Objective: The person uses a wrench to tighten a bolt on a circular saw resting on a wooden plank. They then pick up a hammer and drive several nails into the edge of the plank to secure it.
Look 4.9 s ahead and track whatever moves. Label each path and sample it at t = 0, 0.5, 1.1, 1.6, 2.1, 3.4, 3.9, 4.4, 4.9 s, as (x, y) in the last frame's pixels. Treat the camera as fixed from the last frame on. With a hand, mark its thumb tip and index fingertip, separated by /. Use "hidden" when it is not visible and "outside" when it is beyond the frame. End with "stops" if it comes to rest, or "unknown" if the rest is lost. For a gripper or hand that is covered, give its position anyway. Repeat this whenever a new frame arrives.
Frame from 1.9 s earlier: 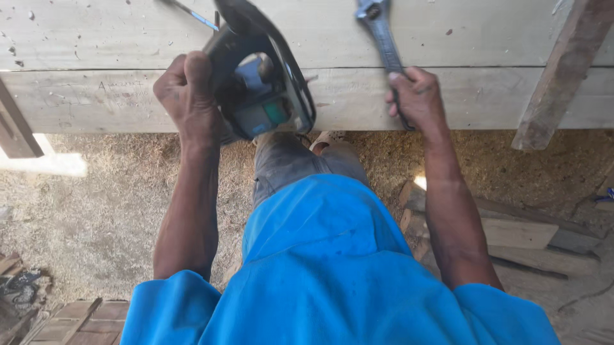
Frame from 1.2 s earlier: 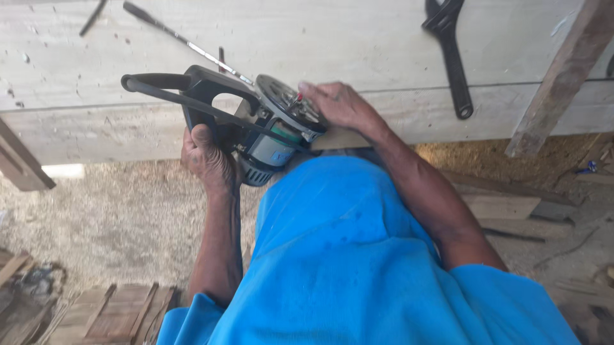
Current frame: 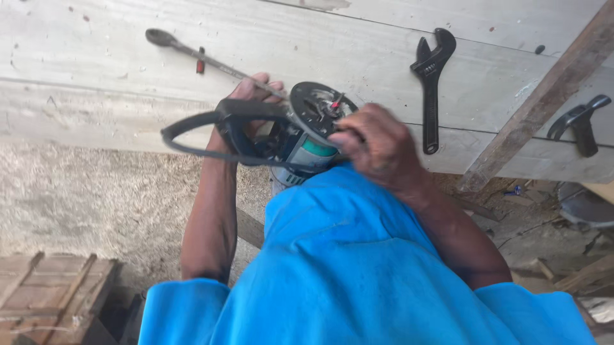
electric router with green band: (302, 139) (330, 149) (342, 174) (342, 163) (342, 163) (342, 163) (342, 163) (336, 143) (336, 138)
black adjustable wrench: (431, 88) (431, 88) (431, 88) (428, 84) (411, 148) (390, 122) (459, 157) (451, 149) (446, 223)
long silver combination wrench: (219, 65) (189, 173) (354, 218) (360, 283) (331, 265) (200, 114) (354, 249) (373, 231) (373, 231)
left hand: (261, 88)/(272, 96) (271, 135)/(268, 122) (350, 156)/(348, 158) (338, 234)/(343, 217) (301, 235)/(320, 216) (75, 76)/(135, 79) (354, 234)/(351, 186) (369, 160)/(321, 132) (366, 144)/(333, 118)
right hand: (336, 136)/(346, 123) (290, 225)/(303, 206) (430, 199)/(423, 167) (416, 103)/(432, 88) (417, 142)/(409, 121) (365, 98)/(359, 77) (445, 119)/(431, 110) (435, 117)/(435, 93) (358, 99)/(358, 91)

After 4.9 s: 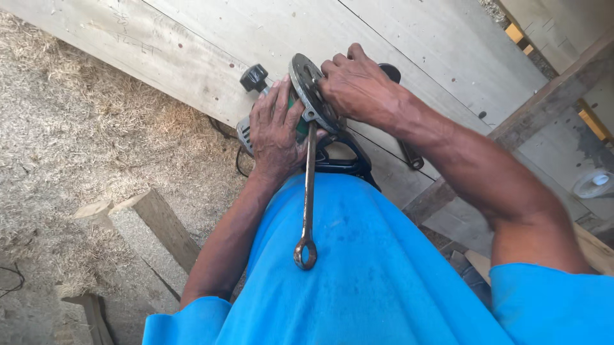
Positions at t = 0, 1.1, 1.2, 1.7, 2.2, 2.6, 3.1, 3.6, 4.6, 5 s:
left hand: (327, 132)/(305, 93) (326, 130)/(309, 97) (326, 129)/(309, 96) (324, 132)/(306, 98) (256, 107)/(266, 96) outside (251, 216)/(257, 215) (249, 231)/(257, 227) (202, 147)/(207, 132) (305, 75)/(312, 58)
right hand: (333, 92)/(334, 86) (329, 88)/(338, 95) (324, 81)/(330, 78) (335, 69)/(335, 62) (333, 84)/(330, 61) (328, 87)/(328, 87) (319, 89)/(319, 92) (331, 86)/(322, 83) outside (352, 63)/(348, 66)

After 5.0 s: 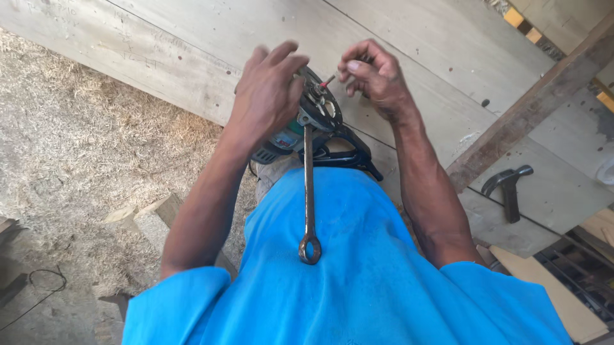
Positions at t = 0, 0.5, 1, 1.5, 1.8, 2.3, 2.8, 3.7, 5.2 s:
dark metal collet nut: hidden hidden hidden hidden (402, 104) (424, 159) (409, 183) (389, 221) (219, 54)
left hand: (298, 76)/(304, 60) (313, 91)/(299, 96) (337, 101)/(308, 75) (333, 84)/(313, 74) (398, 113)/(400, 103) (416, 164)/(427, 148) (399, 186)/(411, 175) (375, 230)/(395, 205) (204, 33)/(215, 38)
right hand: (345, 61)/(342, 64) (324, 81)/(319, 84) (352, 135)/(358, 126) (344, 160)/(351, 151) (440, 153)/(447, 141) (450, 178)/(432, 164) (422, 181)/(405, 188) (379, 228)/(389, 221) (382, 184)/(373, 177)

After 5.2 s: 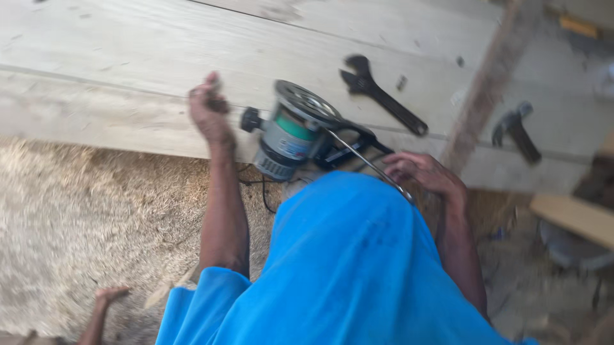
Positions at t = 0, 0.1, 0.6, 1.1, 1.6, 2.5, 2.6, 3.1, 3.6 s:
dark metal collet nut: (217, 102) (210, 106) (225, 95) (406, 181) (517, 286) (575, 259) (579, 257) (610, 270) outside
left hand: (200, 89)/(210, 90) (197, 94)/(206, 100) (190, 89)/(208, 71) (402, 169)/(399, 175) (533, 263)/(528, 282) (595, 243)/(591, 248) (596, 252)/(591, 254) (591, 270)/(584, 276) outside
right hand: (397, 165)/(385, 165) (386, 181)/(377, 173) (381, 175)/(357, 183) (506, 324)/(519, 315) outside (519, 313)/(515, 309) (532, 324)/(527, 320) outside/(605, 344) outside

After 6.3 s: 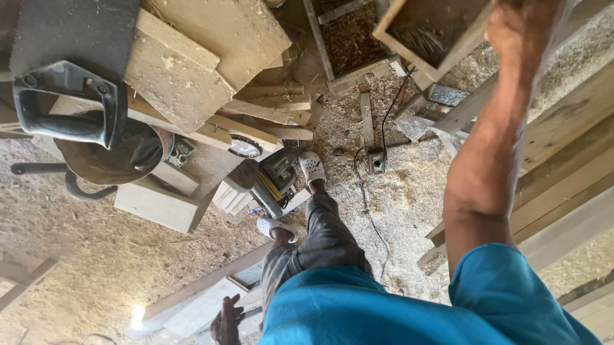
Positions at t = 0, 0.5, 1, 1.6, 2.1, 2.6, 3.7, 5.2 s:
long metal nail: hidden hidden hidden hidden (275, 187) outside hidden outside
left hand: (224, 295)/(237, 295) (232, 294)/(244, 294) (239, 287)/(249, 286) (238, 292)/(251, 287) (182, 311)/(208, 306) outside outside outside

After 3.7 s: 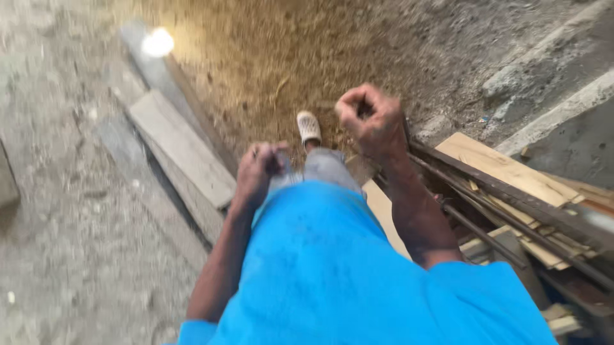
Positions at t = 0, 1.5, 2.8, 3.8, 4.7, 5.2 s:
left hand: (267, 144)/(278, 151) outside outside outside outside outside
right hand: (343, 107)/(345, 108) outside outside outside outside outside

